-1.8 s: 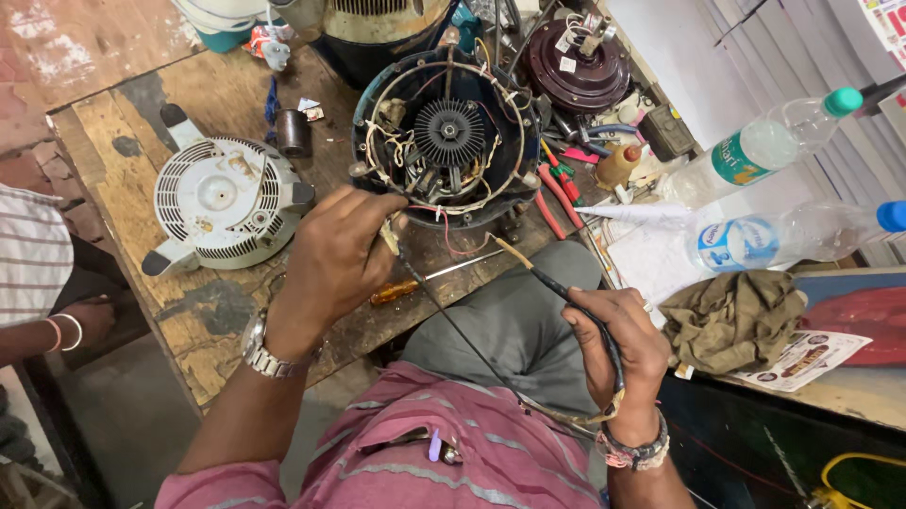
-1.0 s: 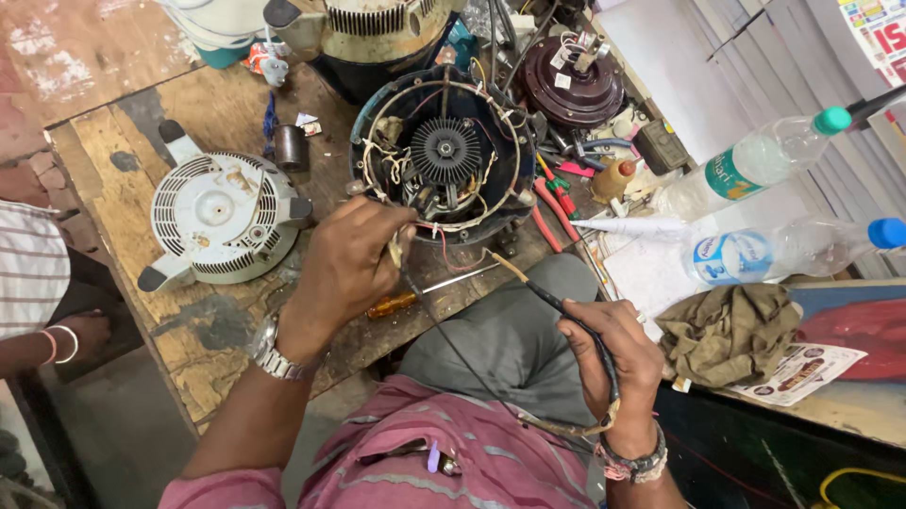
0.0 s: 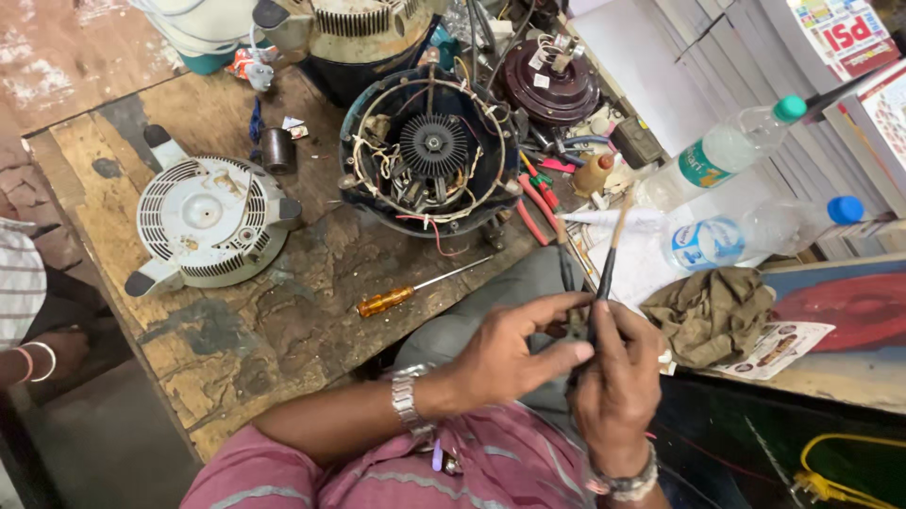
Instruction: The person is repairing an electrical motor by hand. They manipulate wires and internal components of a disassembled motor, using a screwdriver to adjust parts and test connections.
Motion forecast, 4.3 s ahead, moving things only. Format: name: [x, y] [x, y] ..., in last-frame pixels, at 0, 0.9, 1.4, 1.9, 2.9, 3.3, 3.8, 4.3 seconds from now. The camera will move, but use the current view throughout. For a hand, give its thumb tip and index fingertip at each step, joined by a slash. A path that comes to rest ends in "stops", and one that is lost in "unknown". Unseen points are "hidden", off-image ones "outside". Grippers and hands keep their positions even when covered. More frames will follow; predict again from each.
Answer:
black test lead with probes: [589, 304] [544, 294] [565, 354] [659, 372] [686, 324] stops
open dark blue motor housing: [432, 156] [432, 156] [432, 156] [432, 156] [410, 142] [395, 137] [382, 142] [381, 139]
left hand: [577, 349]/[588, 299] [563, 330]/[580, 287] [598, 354]/[603, 317] [663, 371]/[671, 339] [330, 98]/[305, 71] [308, 101]/[298, 76] [305, 92]/[301, 59] [323, 74]/[329, 45]
right hand: [604, 344]/[603, 305] outside unknown

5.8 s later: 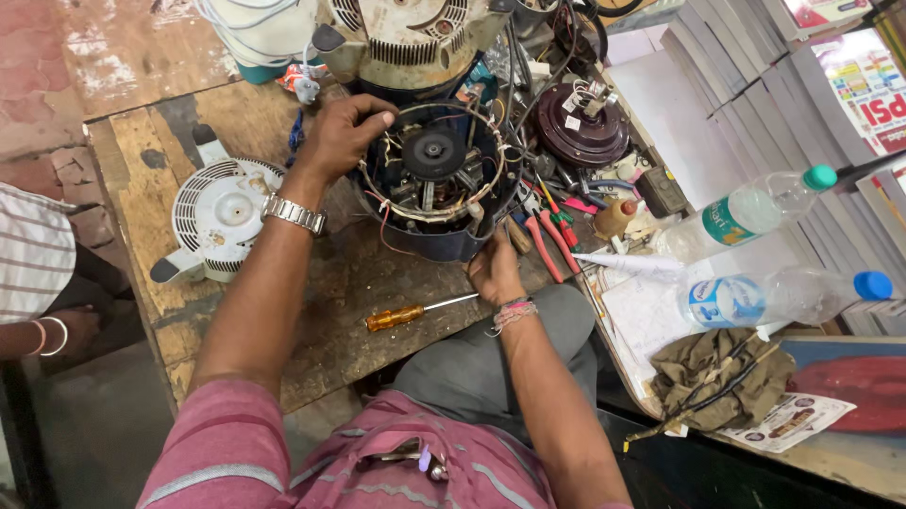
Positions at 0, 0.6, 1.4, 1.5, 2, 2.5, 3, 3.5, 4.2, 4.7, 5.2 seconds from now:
right hand: [494, 216]/[467, 212] [490, 221]/[458, 219] [510, 226]/[468, 223] [506, 225]/[459, 224] [509, 227]/[465, 227] [523, 229]/[477, 223] [528, 230]/[481, 219] [522, 224]/[465, 224] [518, 222]/[474, 213] [505, 221]/[488, 210] [492, 239]/[491, 228]

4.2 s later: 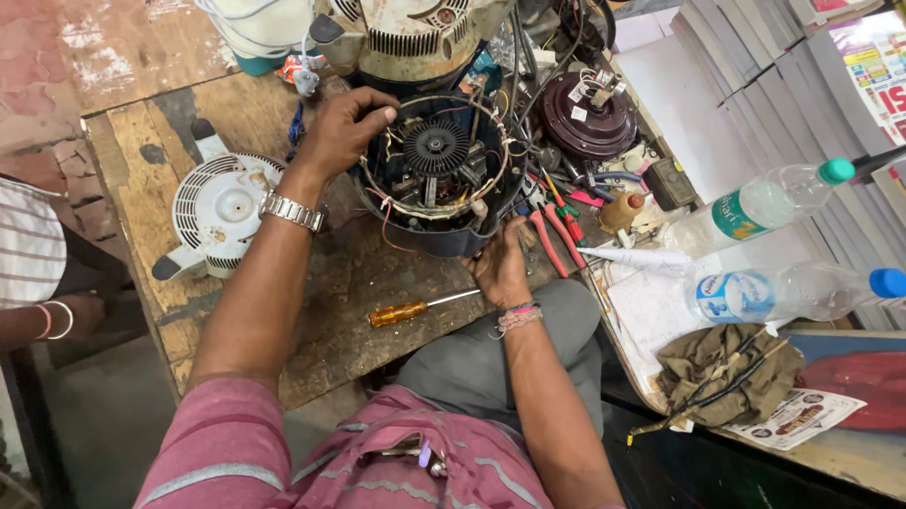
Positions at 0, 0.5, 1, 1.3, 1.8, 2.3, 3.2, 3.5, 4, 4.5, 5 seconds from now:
open dark blue motor housing: [436, 170] [436, 170] [441, 171] [449, 178] [460, 195] stops
left hand: [394, 110]/[396, 104] [394, 107]/[397, 103] [394, 113]/[395, 105] [401, 116]/[398, 109] [428, 133]/[425, 112] [419, 137]/[415, 116] [375, 219]/[376, 207] [363, 236]/[374, 216] [380, 255]/[378, 230] [392, 254]/[388, 237] [395, 254]/[393, 233]
right hand: [521, 216]/[477, 207] [508, 215]/[491, 204] [495, 233]/[494, 222] [487, 271]/[503, 238] [474, 283]/[496, 250] [463, 284]/[493, 252] [461, 282]/[489, 247] [461, 285]/[486, 251] [460, 284]/[484, 252] [464, 284]/[487, 259] [462, 283]/[478, 257]

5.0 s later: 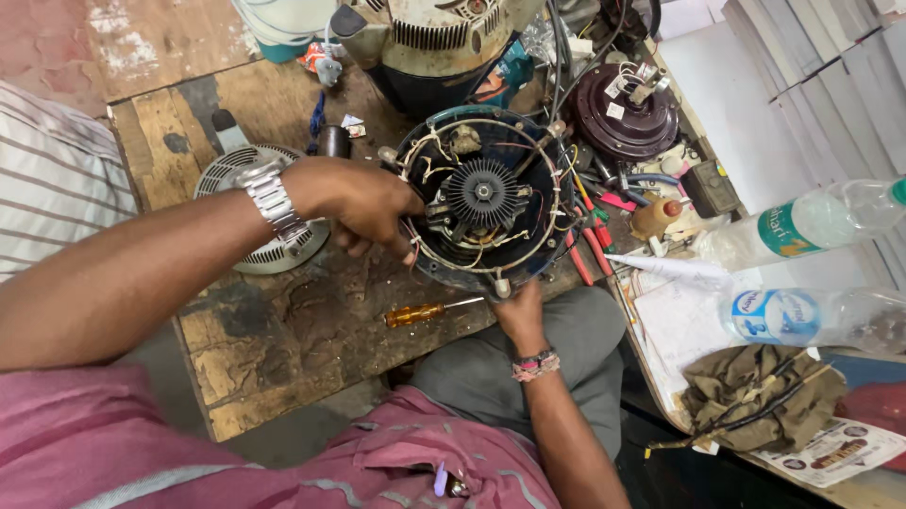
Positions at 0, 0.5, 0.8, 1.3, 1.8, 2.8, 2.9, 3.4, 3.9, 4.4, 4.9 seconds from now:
left hand: [411, 262]/[410, 237] [402, 257]/[414, 241] [405, 263]/[415, 226] [378, 215]/[398, 194] [389, 241]/[398, 213] [402, 226]/[398, 217] [402, 225]/[396, 220] [394, 218]/[390, 233] [410, 260]/[413, 241] [411, 252]/[422, 237] [485, 291]/[481, 250]

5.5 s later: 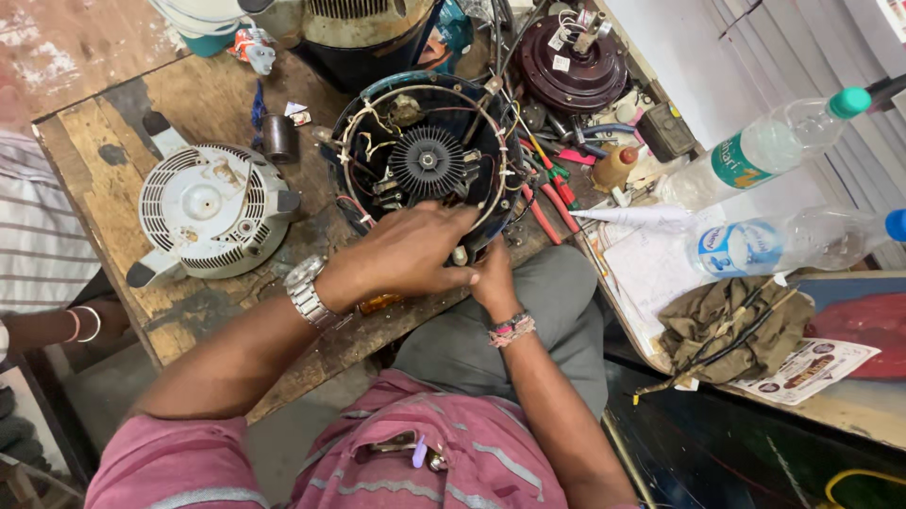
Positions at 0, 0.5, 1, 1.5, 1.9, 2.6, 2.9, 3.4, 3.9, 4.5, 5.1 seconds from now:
left hand: [469, 280]/[470, 218] [474, 273]/[454, 238] [453, 241]/[447, 197] [435, 206]/[430, 111] [445, 203]/[419, 117] [363, 119]/[393, 49] [427, 189]/[399, 59] [413, 174]/[400, 119] [411, 189]/[434, 136] stops

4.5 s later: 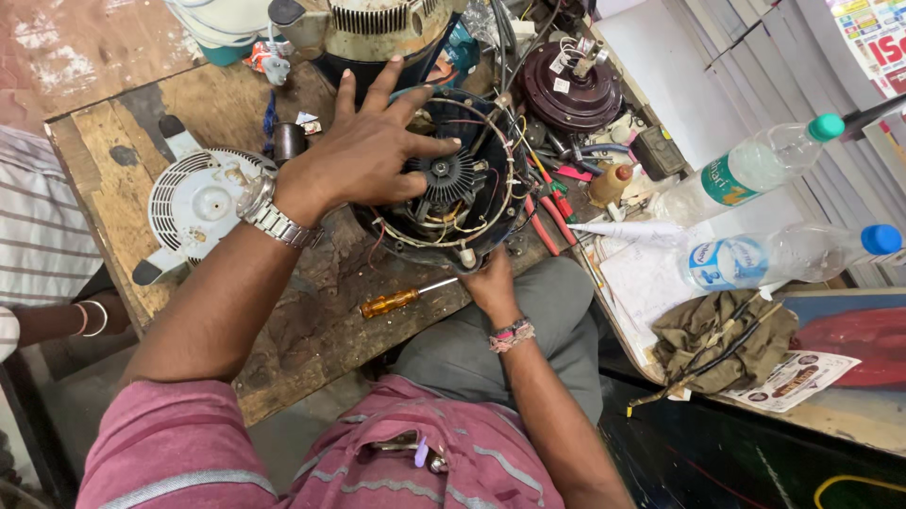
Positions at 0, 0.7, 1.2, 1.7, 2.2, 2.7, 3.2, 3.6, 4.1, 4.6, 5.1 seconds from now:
open dark blue motor housing: [440, 178] [440, 178] [441, 177] [440, 175] [441, 175] [440, 176] [443, 176] [440, 177] [434, 175] [418, 184] [415, 179]
left hand: [416, 187]/[453, 150] [419, 190]/[448, 147] [388, 171]/[413, 170] [384, 202]/[423, 199] [410, 190]/[464, 189] [427, 164]/[470, 163] [419, 154]/[440, 148] [364, 194]/[383, 200] [346, 113]/[339, 106] [342, 125]/[361, 120] [330, 155]/[334, 150]
right hand: [448, 262]/[474, 230] [444, 263]/[471, 230] [444, 263]/[469, 232] [444, 263]/[471, 231] [446, 263]/[471, 230] [446, 263]/[473, 232] [446, 263]/[473, 233] [446, 264]/[471, 232] [447, 263]/[472, 229] [447, 264]/[466, 236] [467, 257]/[481, 229]

